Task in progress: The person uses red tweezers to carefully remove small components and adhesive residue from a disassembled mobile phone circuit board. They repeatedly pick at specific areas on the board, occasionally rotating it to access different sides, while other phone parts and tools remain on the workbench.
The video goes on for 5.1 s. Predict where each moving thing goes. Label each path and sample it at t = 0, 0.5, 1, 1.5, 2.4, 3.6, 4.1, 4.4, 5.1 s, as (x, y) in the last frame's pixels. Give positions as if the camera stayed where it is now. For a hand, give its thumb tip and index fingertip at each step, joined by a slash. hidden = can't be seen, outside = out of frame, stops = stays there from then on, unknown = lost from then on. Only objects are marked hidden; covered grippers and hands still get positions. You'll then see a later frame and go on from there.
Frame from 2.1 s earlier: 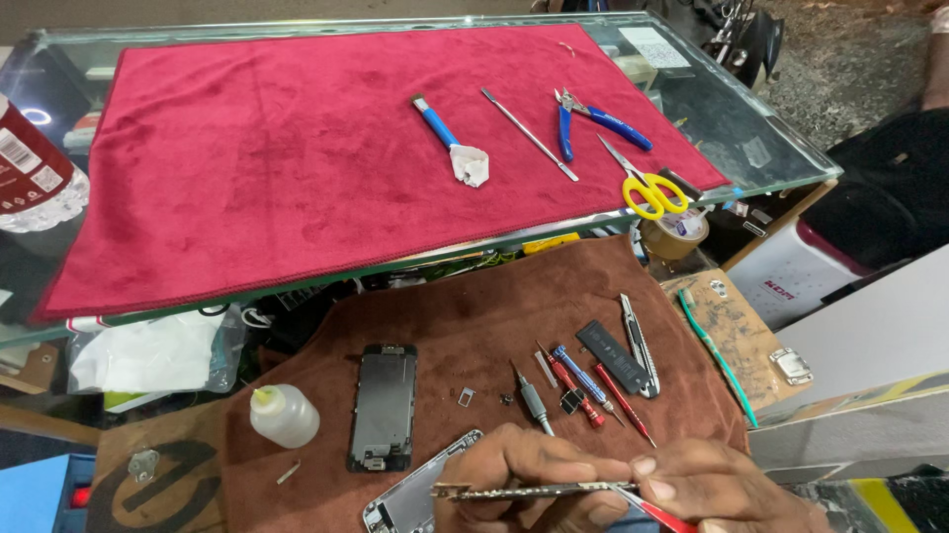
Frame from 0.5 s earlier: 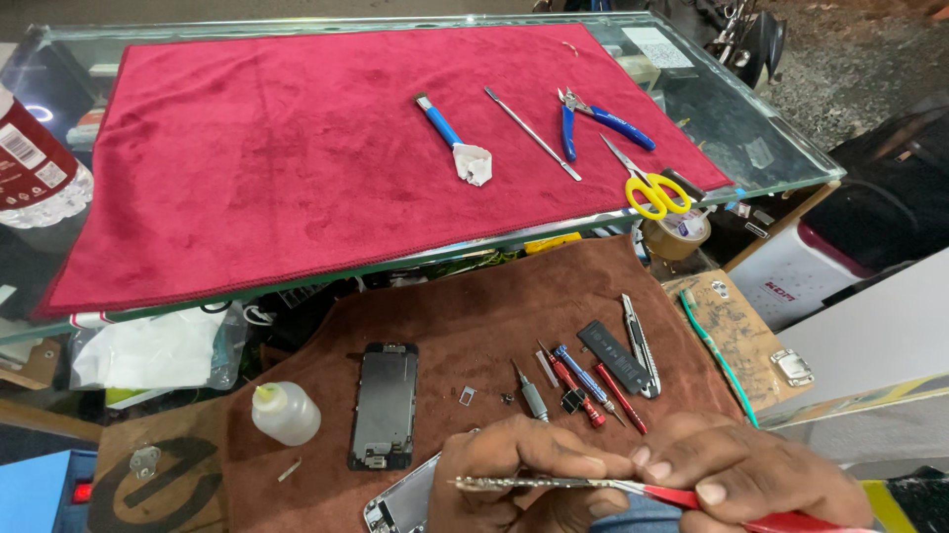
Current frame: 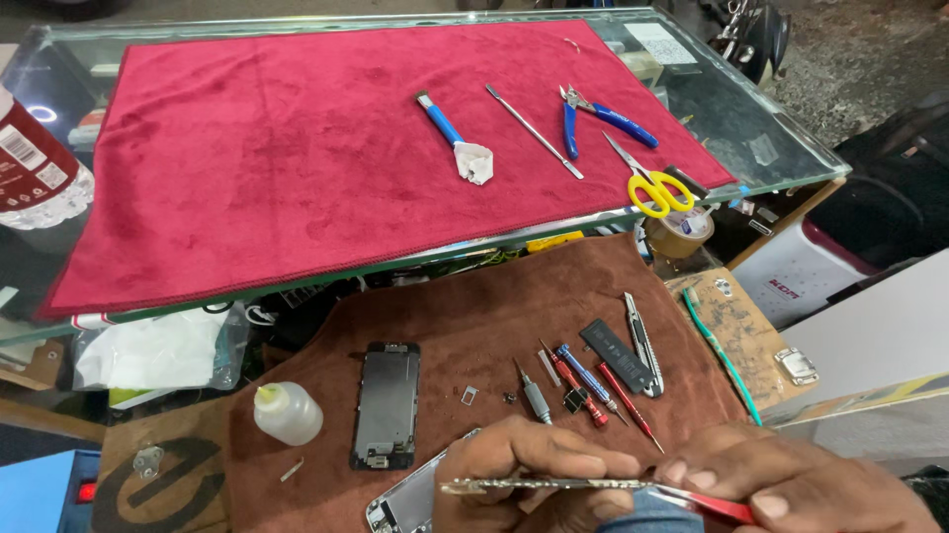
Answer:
phone circuit board: (546, 484) (548, 494) (552, 512) (543, 491) (536, 491) (534, 482) (535, 480) (532, 474) (558, 448)
red tweezers: (724, 508) (681, 505) (667, 522) (661, 513) (660, 513) (660, 507) (720, 500) (656, 501) (677, 492)
left hand: (603, 485)/(579, 466) (547, 506)/(579, 477) (596, 506)/(629, 503) (581, 506)/(572, 463) (583, 493)/(567, 463) (597, 489)/(568, 468) (613, 489)/(588, 468) (602, 473)/(577, 461) (599, 451)/(596, 432)
right hand: (816, 530)/(760, 502) (729, 512)/(695, 487) outside (684, 528)/(667, 484) outside/(702, 506) (707, 522)/(696, 492) (670, 503)/(703, 475) (662, 522)/(687, 490) (659, 496)/(675, 475)

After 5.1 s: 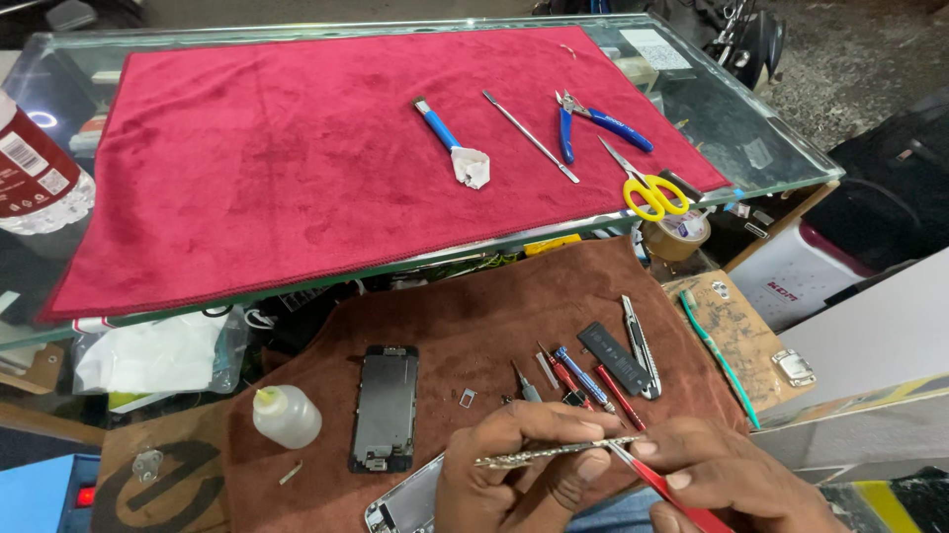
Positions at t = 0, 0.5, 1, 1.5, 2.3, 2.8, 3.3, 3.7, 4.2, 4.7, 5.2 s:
phone circuit board: (556, 452) (552, 449) (550, 453) (551, 453) (549, 458) (550, 456) (553, 466) (552, 463) (551, 466) (552, 468) (557, 474)
red tweezers: (676, 496) (688, 494) (688, 496) (689, 495) (688, 496) (688, 495) (666, 487) (648, 492) (668, 492) (658, 497) (683, 501)
left hand: (597, 454)/(594, 436) (595, 455)/(592, 436) (594, 461)/(581, 446) (596, 459)/(580, 440) (602, 462)/(582, 443) (600, 460)/(583, 440) (609, 470)/(589, 449) (597, 463)/(580, 450) (605, 479)/(587, 451) (607, 475)/(591, 464) (611, 488)/(595, 469)
right hand: (658, 500)/(673, 478) (663, 495)/(675, 462) (665, 492)/(680, 464) (659, 494)/(669, 467) (669, 488)/(688, 465) (660, 488)/(677, 460) (669, 488)/(661, 466) (669, 530)/(674, 490) (684, 525)/(684, 482) outside/(676, 495) (717, 532)/(695, 504)

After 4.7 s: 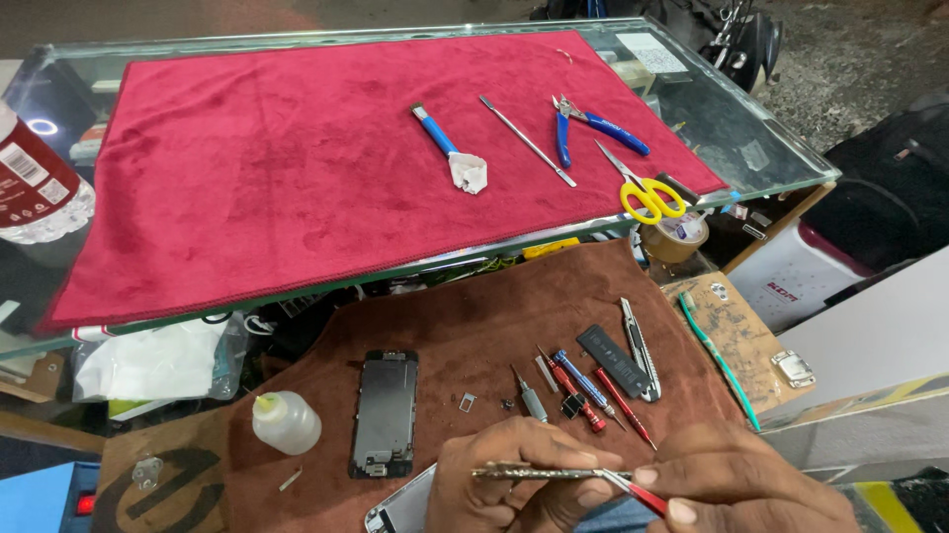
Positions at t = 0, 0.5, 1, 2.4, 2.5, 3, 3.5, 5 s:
phone circuit board: (549, 474) (554, 480) (549, 470) (548, 476) (547, 475) (545, 469) (556, 488) (506, 475)
red tweezers: (655, 502) (681, 506) (650, 498) (647, 505) (643, 503) (658, 492) (649, 495) hidden
left hand: (604, 480)/(588, 469) (608, 493)/(592, 474) (610, 475)/(594, 458) (561, 495)/(572, 443) (540, 520)/(590, 447) (584, 469)/(567, 454) (598, 467)/(575, 457) (545, 471)/(537, 464)
right hand: outside/(674, 500) outside/(693, 509) (673, 496)/(663, 476) (677, 530)/(677, 503) (660, 532)/(663, 507) outside/(686, 489) outside/(651, 506) (588, 489)/(589, 462)

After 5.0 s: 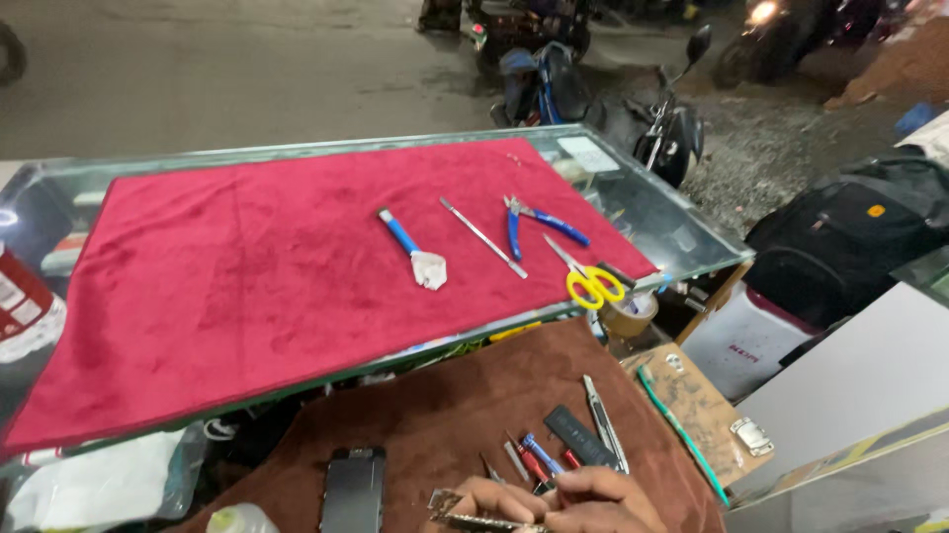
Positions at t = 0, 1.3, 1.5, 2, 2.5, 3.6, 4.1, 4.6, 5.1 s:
phone circuit board: (486, 523) (466, 462) (461, 467) (461, 476) (456, 481) (452, 486) (458, 486) (460, 486) (449, 484)
left hand: (525, 516)/(518, 509) (452, 475)/(470, 441) (448, 476)/(460, 441) (454, 497)/(469, 456) (442, 502)/(461, 466) (439, 474)/(456, 464) (438, 473)/(469, 470) (436, 470)/(474, 471) (424, 470)/(464, 469)
right hand: outside/(569, 505) outside outside outside outside outside outside outside outside

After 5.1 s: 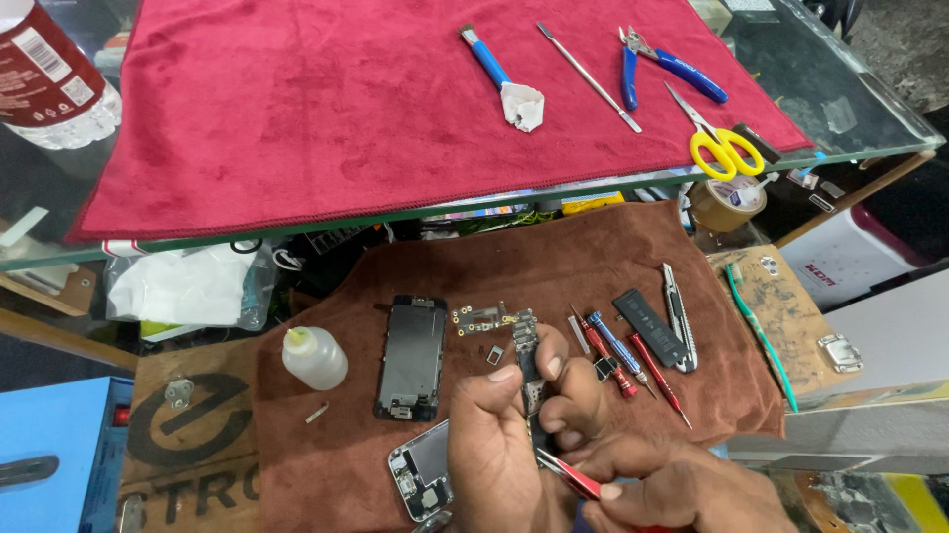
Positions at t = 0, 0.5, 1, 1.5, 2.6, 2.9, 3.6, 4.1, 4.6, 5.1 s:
phone circuit board: (532, 388) (517, 388) (522, 391) (512, 396) (572, 362) (582, 366) (590, 375) (599, 387) (603, 392) (608, 392)
red tweezers: (593, 487) (592, 487) (591, 488) (583, 498) (693, 455) (690, 464) (727, 485) (704, 489) stops
left hand: (506, 370)/(550, 374) (502, 364)/(525, 365) (510, 373)/(531, 372) (494, 371)/(516, 376) (608, 392)/(582, 353) (553, 347)/(584, 352) (578, 376)/(609, 382) (598, 385)/(617, 389) (625, 425)/(641, 414) (630, 421)/(644, 410)
right hand: (597, 497)/(618, 484) (609, 504)/(577, 474) (586, 492)/(605, 479) (607, 519)/(585, 483) (676, 460)/(680, 458) (677, 472)/(691, 458) (722, 513)/(742, 470) (700, 496)/(729, 479) (712, 502)/(725, 465) (715, 515)/(741, 486)

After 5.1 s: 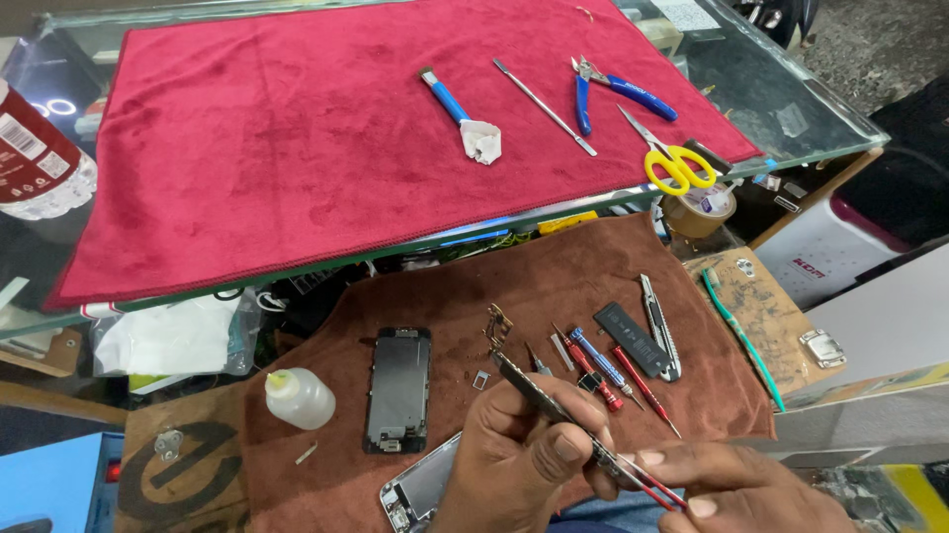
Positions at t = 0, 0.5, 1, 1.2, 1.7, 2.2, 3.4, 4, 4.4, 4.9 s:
phone circuit board: (555, 409) (558, 408) (542, 417) (544, 426) (551, 424) (559, 437) (536, 397) (612, 481) (612, 446) (577, 421)
red tweezers: (664, 496) (665, 499) (735, 492) (753, 491) (705, 503) (666, 502) (696, 495) (731, 449) (785, 442) (759, 451)
left hand: (572, 436)/(593, 423) (571, 436)/(590, 424) (582, 452)/(588, 434) (581, 455)/(584, 437) (582, 457)/(593, 441) (605, 479)/(607, 456) (567, 417)/(556, 383) (660, 493)/(649, 436) (592, 453)/(607, 370) (603, 437)/(588, 397)
right hand: (680, 522)/(697, 491) outside/(680, 501) (687, 468)/(680, 454) (709, 467)/(718, 462) (694, 508)/(718, 482) (677, 503)/(668, 479) (676, 492)/(729, 484) (648, 424)/(650, 405) (673, 416)/(687, 388) (733, 440)/(721, 391)

